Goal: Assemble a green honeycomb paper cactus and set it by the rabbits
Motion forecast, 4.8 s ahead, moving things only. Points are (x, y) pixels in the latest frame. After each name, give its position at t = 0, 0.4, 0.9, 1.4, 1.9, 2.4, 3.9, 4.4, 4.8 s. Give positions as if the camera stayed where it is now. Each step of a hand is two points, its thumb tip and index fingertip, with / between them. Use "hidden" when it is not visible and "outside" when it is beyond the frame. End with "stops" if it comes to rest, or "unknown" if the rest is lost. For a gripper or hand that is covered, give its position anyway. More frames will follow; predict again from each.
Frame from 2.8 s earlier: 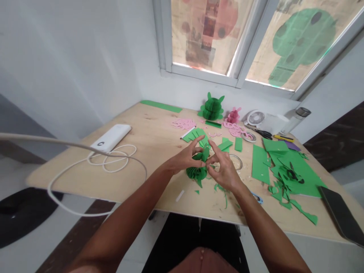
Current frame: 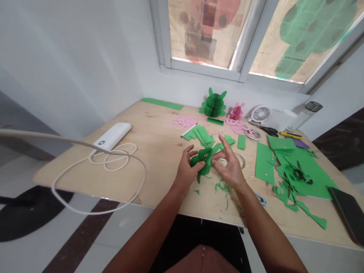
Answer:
green honeycomb paper cactus: (202, 161) (202, 160) (201, 157) (204, 154) (204, 156) (204, 155) (201, 157) (200, 161) (197, 166)
left hand: (204, 163)/(194, 147) (203, 161)/(194, 145) (199, 159)/(191, 142) (199, 160)/(201, 159) (197, 160)/(200, 156) (197, 158)/(200, 151) (197, 156)/(194, 151) (198, 160)/(195, 155) (198, 162)/(196, 158)
right hand: (213, 160)/(220, 135) (212, 157)/(222, 134) (210, 156)/(222, 134) (211, 157)/(223, 134) (211, 158)/(220, 136) (210, 159)/(220, 136) (222, 153)/(230, 136) (228, 151)/(224, 145) (230, 152)/(225, 149)

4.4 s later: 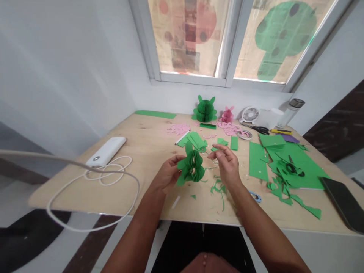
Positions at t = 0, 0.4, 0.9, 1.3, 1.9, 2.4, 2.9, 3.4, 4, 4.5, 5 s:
green honeycomb paper cactus: (192, 165) (189, 170) (183, 175) (188, 159) (190, 154) (192, 154) (192, 154) (192, 154) (190, 153) (191, 153) (190, 156)
left hand: (189, 164)/(187, 160) (189, 167)/(189, 162) (183, 167)/(184, 164) (182, 161)/(179, 157) (184, 160)/(186, 158) (188, 159)/(191, 158) (188, 160)/(191, 158) (188, 160)/(191, 157) (185, 158)/(188, 155) (185, 159)/(189, 158) (186, 160)/(189, 160)
right hand: (217, 153)/(213, 147) (218, 153)/(214, 151) (215, 156)/(210, 155) (210, 159)/(206, 159) (198, 169)/(198, 159) (199, 167)/(198, 159) (201, 166)/(200, 157) (200, 166)/(200, 157) (202, 164)/(199, 159) (196, 169)/(194, 167) (200, 166)/(197, 163)

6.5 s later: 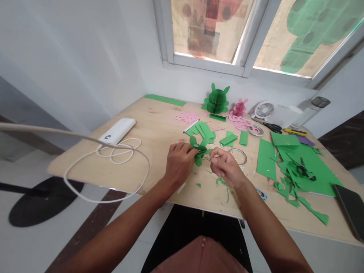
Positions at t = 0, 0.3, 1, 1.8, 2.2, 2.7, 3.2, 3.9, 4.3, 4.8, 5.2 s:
left hand: (194, 153)/(197, 154) (194, 155)/(196, 156) (196, 161)/(199, 161) (198, 162)/(201, 159) (202, 159)/(207, 154) (206, 164)/(207, 161) (205, 163)/(206, 163) (206, 163)/(205, 151) (206, 164)/(205, 153) (199, 166)/(203, 160) (198, 166)/(204, 159)

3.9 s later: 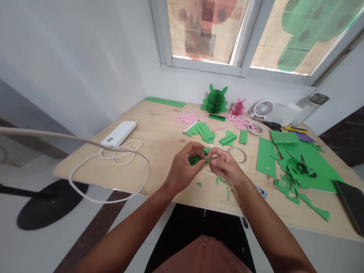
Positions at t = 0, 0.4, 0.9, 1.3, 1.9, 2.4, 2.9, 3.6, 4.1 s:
left hand: (204, 161)/(203, 150) (204, 163)/(204, 152) (198, 164)/(202, 158) (197, 164)/(202, 158) (203, 167)/(204, 159) (203, 166)/(202, 158) (206, 167)/(203, 158) (196, 162)/(200, 153) (197, 161)/(202, 153)
right hand: (210, 162)/(208, 159) (209, 162)/(207, 160) (206, 164)/(206, 163) (207, 161)/(206, 159) (207, 159)/(208, 160) (208, 157)/(209, 157) (206, 159)/(208, 160) (214, 153)/(215, 154) (210, 154)/(212, 155)

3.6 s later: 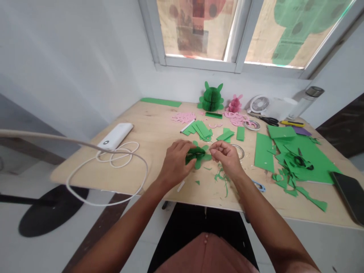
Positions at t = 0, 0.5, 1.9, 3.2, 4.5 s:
left hand: (193, 160)/(197, 150) (194, 159)/(199, 150) (188, 151)/(190, 144) (186, 150)/(189, 143) (187, 165)/(194, 154)
right hand: (210, 150)/(211, 151) (206, 151)/(208, 152) (196, 161)/(196, 159) (199, 163)/(195, 162) (200, 164)/(195, 162)

